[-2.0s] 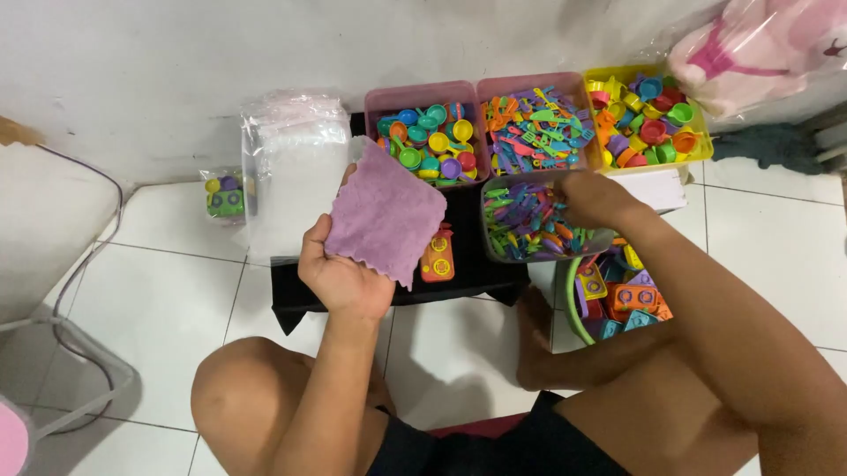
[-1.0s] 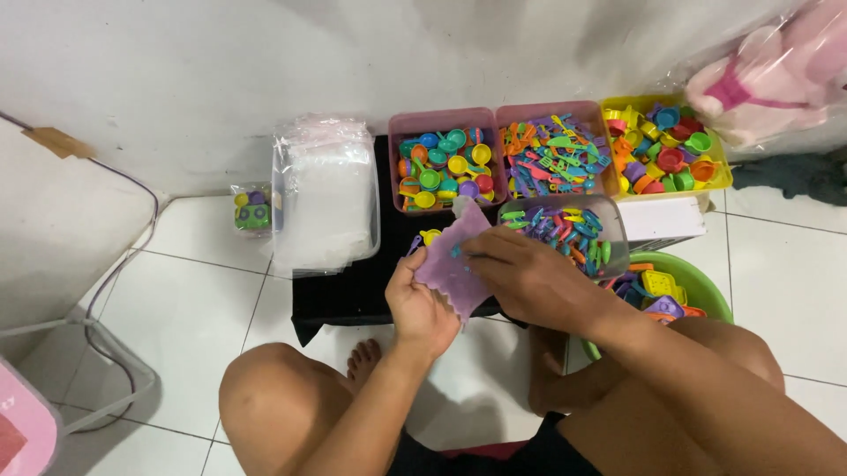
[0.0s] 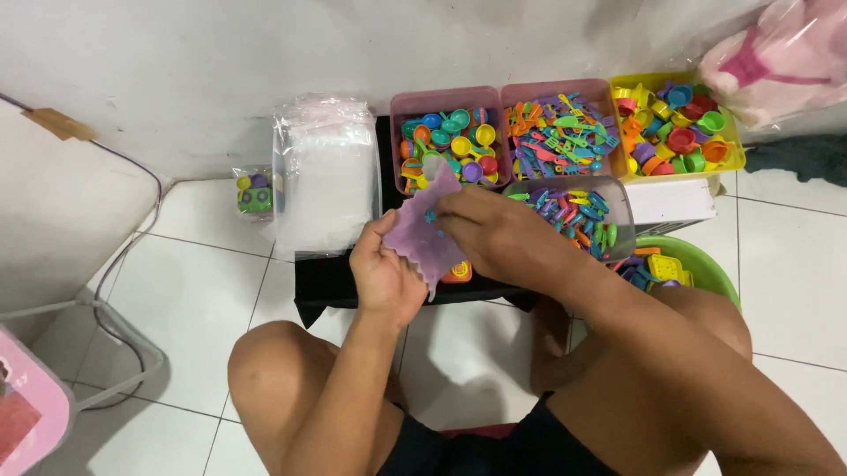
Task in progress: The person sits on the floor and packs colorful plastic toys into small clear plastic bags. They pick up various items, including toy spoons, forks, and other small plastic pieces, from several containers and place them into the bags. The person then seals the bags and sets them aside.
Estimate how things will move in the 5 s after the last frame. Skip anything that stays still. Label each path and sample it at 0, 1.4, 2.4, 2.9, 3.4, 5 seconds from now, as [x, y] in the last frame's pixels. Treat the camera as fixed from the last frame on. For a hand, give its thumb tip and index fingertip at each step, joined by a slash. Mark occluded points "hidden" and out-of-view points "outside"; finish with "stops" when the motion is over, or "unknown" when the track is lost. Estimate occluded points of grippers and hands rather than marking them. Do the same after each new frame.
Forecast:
purple cloth with scalloped edges: [422, 234] [427, 232] [429, 208] [442, 218] [399, 211] [354, 267]
small blue toy utensils: [431, 217] hidden hidden [471, 202] hidden [434, 248]
left hand: [390, 212]/[412, 206] [400, 213]/[423, 208] [422, 224]/[436, 224] [416, 202]/[427, 204] [366, 198]/[363, 193] unknown
right hand: [448, 227]/[440, 224] [443, 210]/[445, 210] [439, 231]/[448, 235] [470, 187]/[474, 187] [463, 215]/[469, 218] [502, 165]/[500, 164]

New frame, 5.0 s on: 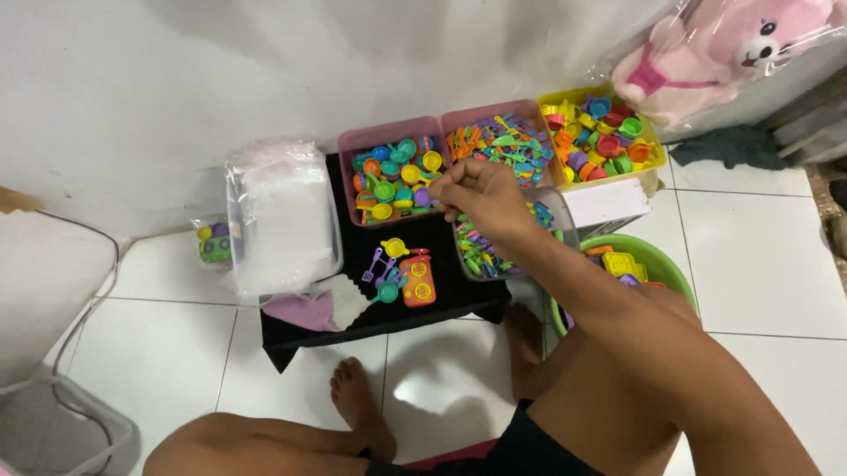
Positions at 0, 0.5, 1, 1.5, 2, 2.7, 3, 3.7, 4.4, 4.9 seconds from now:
orange toy stove: [417, 282] [417, 282] [417, 282] [417, 282] [417, 282] [417, 282] [417, 282] [417, 282] [409, 277] [426, 205]
clear plastic bag: hidden hidden hidden [283, 224] [280, 226] [350, 215] [342, 203] [378, 241] [353, 253] [360, 250]
right hand: [437, 191]/[436, 190] [423, 196]/[421, 195] [421, 196]/[423, 196] [423, 188]/[424, 188] [408, 262]/[398, 219] [403, 222]/[397, 212] [426, 194]/[419, 182] [414, 206]/[416, 210] [419, 297]/[405, 251] [442, 209]/[427, 177]

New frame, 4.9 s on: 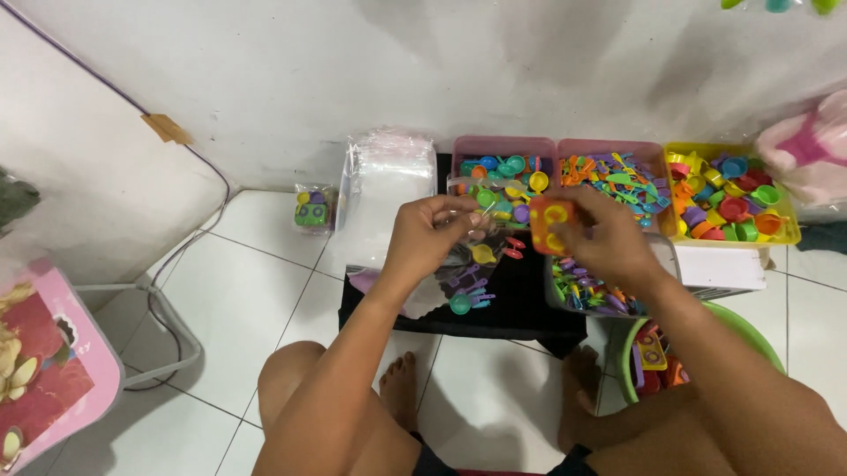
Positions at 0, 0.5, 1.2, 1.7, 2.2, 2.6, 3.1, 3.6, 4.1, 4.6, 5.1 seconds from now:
orange toy stove: [553, 225] [585, 208] [554, 240] [554, 234] [584, 200] [566, 214] [569, 224] [571, 231] [569, 240] [558, 234] [548, 254]
clear plastic bag: [466, 251] [505, 278] [513, 245] [526, 274] [511, 285] [526, 269] [527, 276] [531, 278] [532, 282] [535, 279] [539, 279]
left hand: [480, 220]/[481, 205] [526, 250]/[528, 237] [534, 241]/[511, 210] [502, 229]/[498, 217] [524, 253]/[515, 233] [529, 256]/[521, 235] [530, 250]/[532, 237] [529, 251]/[531, 238] [534, 250]/[532, 236] [525, 234]/[523, 223] [545, 267]/[534, 235]
right hand: [557, 231]/[551, 196] [588, 209]/[612, 153] [527, 250]/[532, 237] [557, 239]/[555, 225] [594, 200]/[605, 152] [577, 212]/[581, 165] [583, 222]/[582, 182] [581, 228]/[574, 189] [575, 240]/[560, 207] [553, 240]/[553, 207] [557, 228]/[558, 220]

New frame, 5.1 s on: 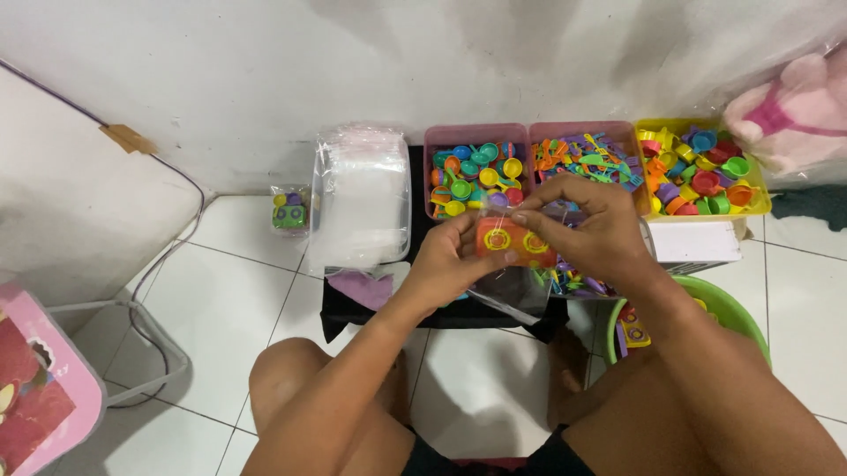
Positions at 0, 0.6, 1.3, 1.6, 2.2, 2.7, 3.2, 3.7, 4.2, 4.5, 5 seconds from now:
orange toy stove: [513, 242] [509, 219] [499, 216] [496, 218] [495, 223] [499, 226] [519, 221] [521, 231] [526, 236] [511, 236] [500, 243]
clear plastic bag: [511, 267] [516, 250] [502, 234] [499, 231] [495, 220] [499, 220] [521, 218] [524, 211] [524, 207] [513, 203] [498, 174]
left hand: [515, 255]/[505, 223] [515, 248]/[501, 211] [474, 208]/[483, 204] [477, 209]/[483, 205] [477, 206]/[482, 204] [488, 212]/[491, 206] [515, 258]/[509, 220] [519, 259]/[512, 223] [516, 244]/[515, 231] [489, 219]/[496, 213] [486, 215]/[488, 203]
right hand: [523, 215]/[524, 206] [538, 191]/[535, 199] [536, 193]/[529, 191] [535, 197]/[527, 197] [535, 197]/[531, 199] [523, 204]/[521, 205] [545, 178]/[544, 187] [550, 177]/[546, 181] [559, 168]/[549, 175] [547, 180]/[549, 152] [516, 202]/[515, 188]

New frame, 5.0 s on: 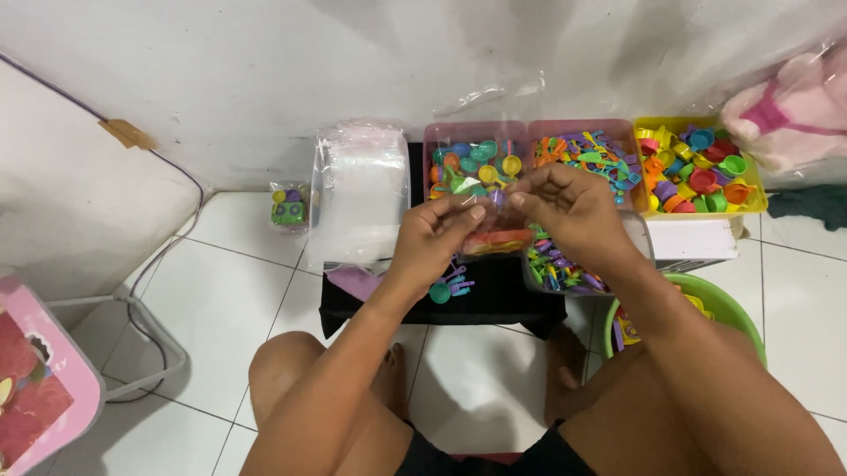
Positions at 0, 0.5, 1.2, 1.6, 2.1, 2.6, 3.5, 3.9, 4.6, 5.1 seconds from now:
orange toy stove: [498, 241] [512, 239] [491, 240] [479, 240] [398, 218] [410, 242] [448, 272] [463, 250] [471, 258] [473, 269]
clear plastic bag: [496, 172] [529, 169] [514, 155] [477, 196] [389, 166] [395, 184] [461, 217] [469, 208] [492, 227] [493, 237]
small blue toy utensils: [458, 288] [458, 288] [458, 288] [458, 288] [458, 288] [452, 278] [508, 201] [501, 196] [526, 180] [503, 207]
left hand: [484, 212]/[486, 201] [490, 232]/[494, 224] [503, 241]/[491, 211] [455, 202]/[431, 148] [374, 171]/[383, 164] [377, 176]/[381, 159] [438, 213]/[445, 188] [447, 207]/[461, 194] [481, 225]/[489, 215] [487, 230]/[495, 218]
right hand: [514, 199]/[513, 186] [536, 180]/[545, 157] [502, 189]/[500, 191] [505, 206]/[501, 214] [484, 251]/[481, 232] [462, 279]/[458, 270] [521, 165]/[500, 177] [509, 178]/[506, 179] [529, 189]/[524, 168] [520, 213]/[507, 199]

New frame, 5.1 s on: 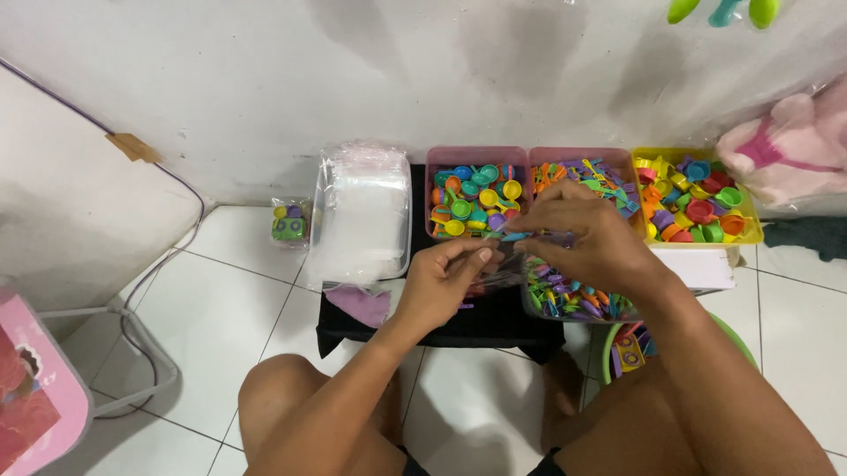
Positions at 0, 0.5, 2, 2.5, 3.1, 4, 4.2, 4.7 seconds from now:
orange toy stove: [477, 293] [478, 304] [462, 280] [464, 278] [467, 275] [468, 266] stops
clear plastic bag: [498, 262] [497, 272] [459, 216] [459, 212] [456, 202] [461, 210] [464, 214] [463, 218]
small blue toy utensils: [511, 237] [501, 244] [456, 218] [450, 220] [456, 237] stops
left hand: [492, 254]/[500, 243] [489, 254]/[498, 242] [450, 218]/[447, 204] [436, 203]/[448, 196] [452, 212]/[457, 203] [454, 224]/[454, 218] [459, 227]/[457, 222] [458, 226]/[453, 214]
right hand: [525, 240]/[512, 226] [522, 246]/[505, 245] [469, 264]/[461, 254] [471, 263]/[460, 251] [475, 258]/[467, 249] [480, 255]/[477, 242] [481, 254]/[476, 240] [486, 246]/[474, 233]

